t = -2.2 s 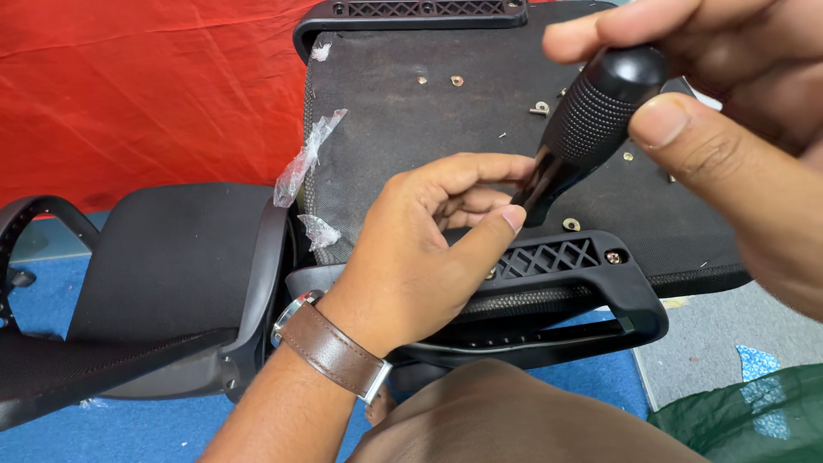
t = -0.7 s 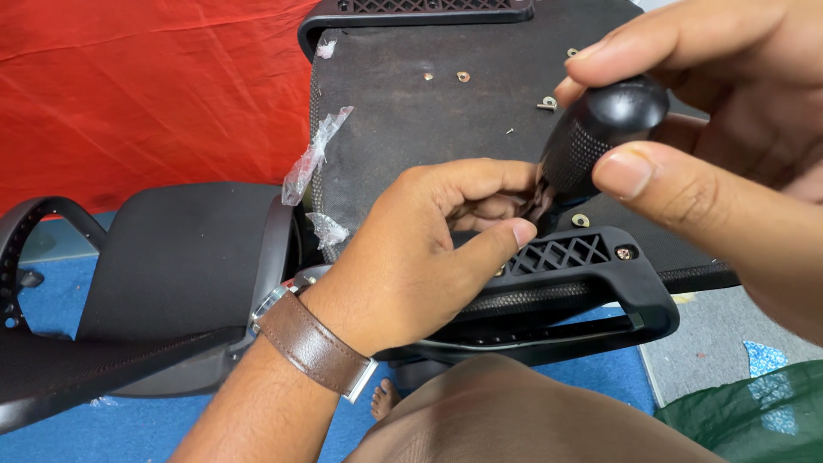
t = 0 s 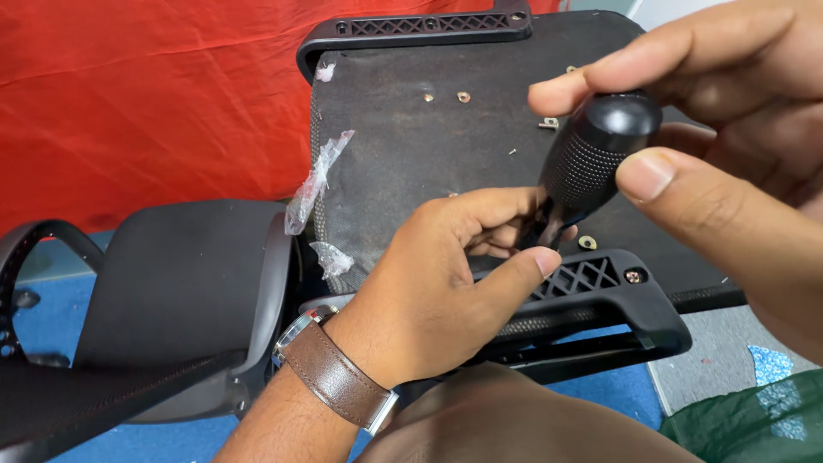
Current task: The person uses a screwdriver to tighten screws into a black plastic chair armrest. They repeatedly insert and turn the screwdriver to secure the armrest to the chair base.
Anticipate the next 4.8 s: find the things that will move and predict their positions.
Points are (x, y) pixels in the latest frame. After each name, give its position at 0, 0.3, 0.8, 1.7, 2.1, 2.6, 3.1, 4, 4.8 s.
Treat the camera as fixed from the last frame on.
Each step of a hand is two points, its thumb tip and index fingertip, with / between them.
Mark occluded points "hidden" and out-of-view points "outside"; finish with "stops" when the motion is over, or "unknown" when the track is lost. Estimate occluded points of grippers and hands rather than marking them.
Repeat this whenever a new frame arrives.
black-handled screwdriver: (579, 177) (576, 171) (572, 164) (595, 153) (589, 162) (596, 166) (602, 166) (592, 158) (603, 160)
left hand: (550, 263)/(573, 202) (539, 257)/(564, 204) (539, 259)/(563, 206) (549, 251)/(565, 202) (573, 267)/(565, 214) (584, 269)/(567, 214) (564, 260)/(569, 206) (572, 256)/(576, 195) (579, 259)/(569, 199)
right hand: (630, 155)/(620, 69) (602, 180)/(611, 71) (590, 168)/(604, 65) (616, 152)/(630, 47) (600, 170)/(609, 65) (614, 160)/(628, 71) (630, 168)/(643, 76) (617, 159)/(616, 66) (617, 188)/(608, 78)

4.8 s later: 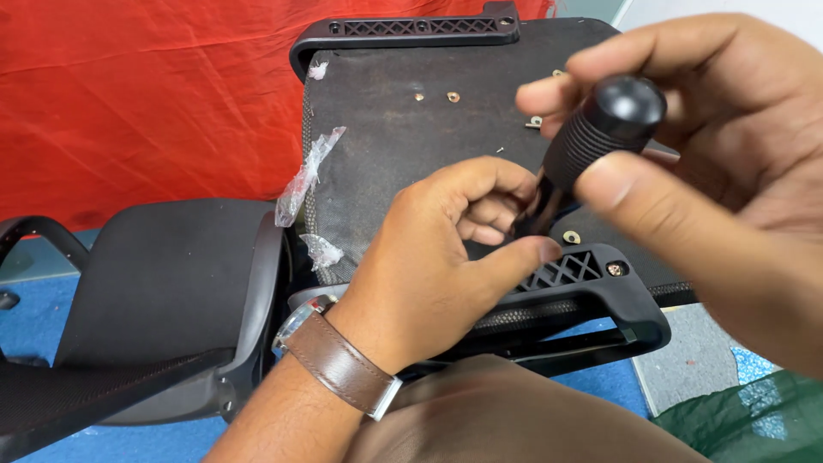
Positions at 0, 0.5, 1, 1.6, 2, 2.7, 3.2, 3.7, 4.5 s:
black-handled screwdriver: (581, 154) (558, 159) (560, 164) (568, 159) (544, 165) (490, 137) (482, 135) stops
left hand: (559, 250)/(551, 194) (549, 255)/(543, 203) (530, 248)/(547, 199) (548, 252)/(543, 195) (540, 248)/(546, 206) (505, 204)/(498, 180) (499, 204)/(499, 175) (494, 208)/(491, 184) (497, 212)/(493, 191)
right hand: (592, 179)/(584, 75) (599, 179)/(583, 79) (603, 191)/(578, 82) (603, 184)/(576, 79) (603, 178)/(579, 97) (488, 295)/(511, 293) (491, 296)/(509, 283) (495, 295)/(488, 291) (481, 287)/(521, 292)

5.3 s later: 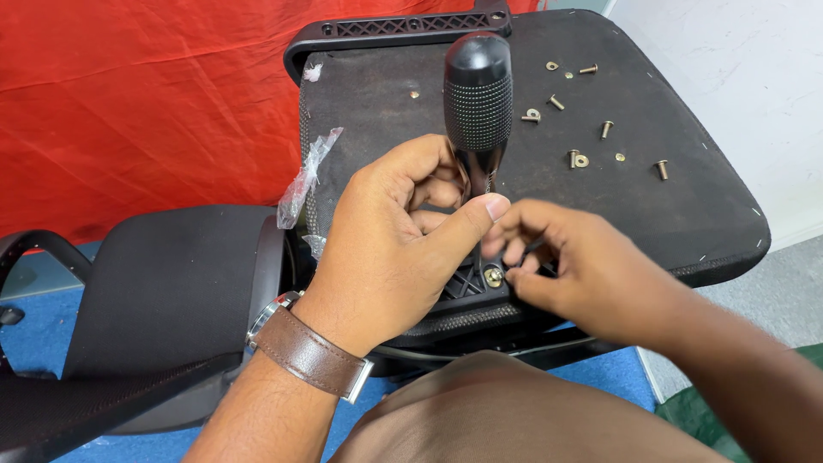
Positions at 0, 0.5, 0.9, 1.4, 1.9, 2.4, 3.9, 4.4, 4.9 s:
black-handled screwdriver: (478, 138) (548, 141) (578, 148) (587, 130) (608, 140) (612, 140) (614, 141) (623, 150) (633, 151)
left hand: (496, 203)/(492, 182) (547, 209)/(551, 166) (573, 218)/(575, 171) (572, 194)/(579, 142) (576, 201)/(574, 154) (577, 198)/(579, 151) (575, 199)/(576, 147) (573, 224)/(585, 167) (576, 221)/(593, 173)
right hand: (510, 280)/(487, 254) (540, 252)/(522, 220) (532, 253)/(511, 198) (539, 238)/(522, 210) (535, 247)/(519, 211) (532, 238)/(523, 204) (593, 178)/(596, 111) (597, 193)/(598, 88) (621, 188)/(662, 54)

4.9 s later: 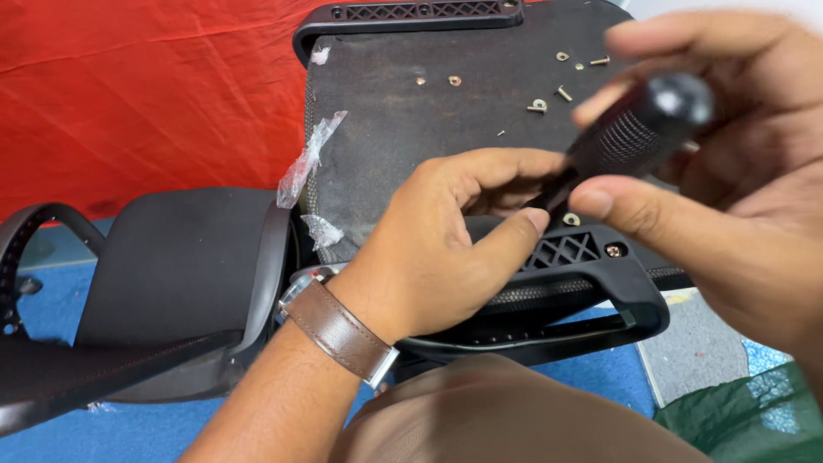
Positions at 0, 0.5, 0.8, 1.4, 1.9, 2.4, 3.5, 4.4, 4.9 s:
black-handled screwdriver: (602, 154) (583, 151) (592, 162) (558, 151) (564, 168) (577, 167) (581, 157) (564, 152) (577, 146)
left hand: (544, 222)/(566, 175) (529, 231)/(556, 180) (553, 246)/(546, 187) (527, 236)/(542, 180) (556, 248)/(539, 191) (560, 249)/(544, 192) (556, 249)/(542, 198) (552, 246)/(525, 203) (543, 236)/(557, 173)
right hand: (587, 191)/(632, 56) (592, 165)/(623, 61) (572, 192)/(608, 76) (579, 189)/(583, 71) (559, 203)/(570, 88) (553, 196)/(570, 82) (559, 184)/(572, 76) (540, 188)/(568, 69) (572, 163)/(604, 54)

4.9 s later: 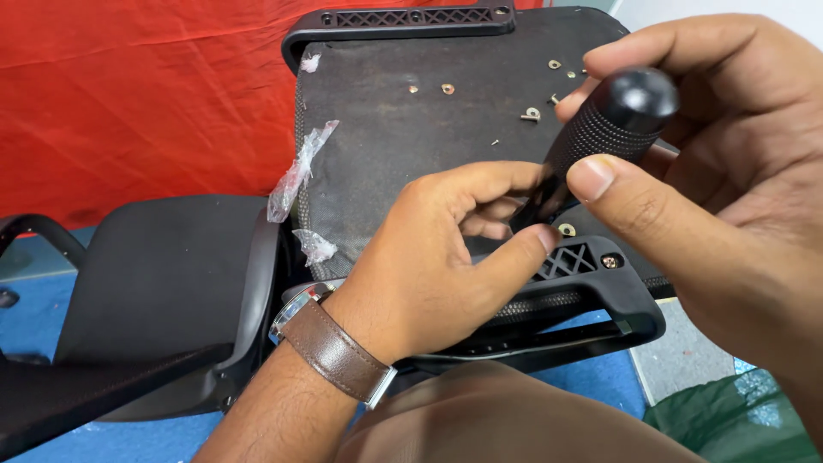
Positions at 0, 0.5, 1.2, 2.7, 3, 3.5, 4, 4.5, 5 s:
black-handled screwdriver: (585, 154) (584, 164) (567, 174) (551, 193) (551, 189) (557, 175) (562, 185) stops
left hand: (551, 244)/(563, 180) (560, 254)/(556, 193) (545, 252)/(548, 197) (544, 267)/(553, 222) (540, 260)/(560, 213) (530, 249)/(544, 202) (537, 259)/(547, 203) (552, 271)/(553, 214) (543, 259)/(544, 213)
right hand: (583, 173)/(614, 62) (569, 186)/(608, 68) (566, 196)/(605, 82) (556, 220)/(585, 125) (565, 214)/(576, 115) (582, 199)/(584, 101) (565, 207)/(593, 94) (557, 212)/(568, 100) (558, 222)/(580, 112)

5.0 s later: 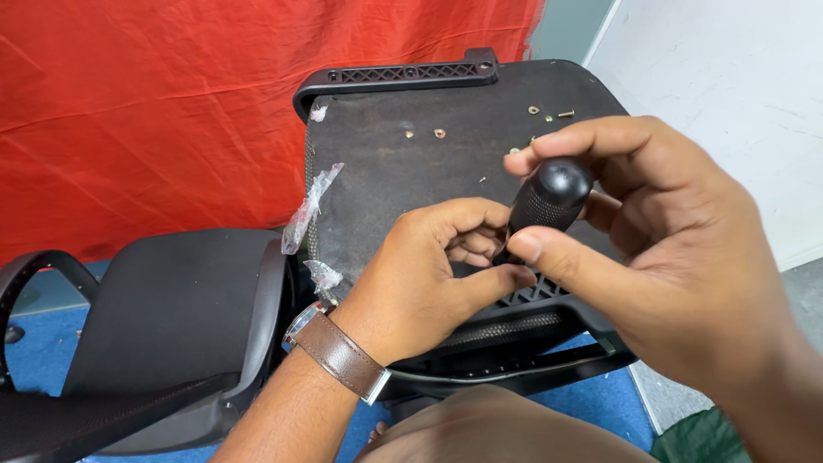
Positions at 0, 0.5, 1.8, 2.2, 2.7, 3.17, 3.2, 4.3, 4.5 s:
black-handled screwdriver: (535, 216) (534, 207) (533, 203) (543, 209) (550, 200) (538, 195) (538, 195) (525, 199) (526, 215)
left hand: (527, 280)/(527, 239) (522, 277)/(527, 235) (523, 276)/(534, 228) (522, 282)/(525, 238) (528, 275)/(528, 232) (523, 272)/(531, 229) (524, 272)/(529, 227) (523, 277)/(515, 236) (534, 286)/(488, 243)
right hand: (534, 247)/(547, 158) (544, 227)/(556, 139) (540, 221)/(539, 137) (526, 231)/(546, 149) (551, 207)/(539, 122) (549, 209)/(571, 133) (552, 206)/(568, 133) (541, 218)/(560, 124) (513, 249)/(532, 158)

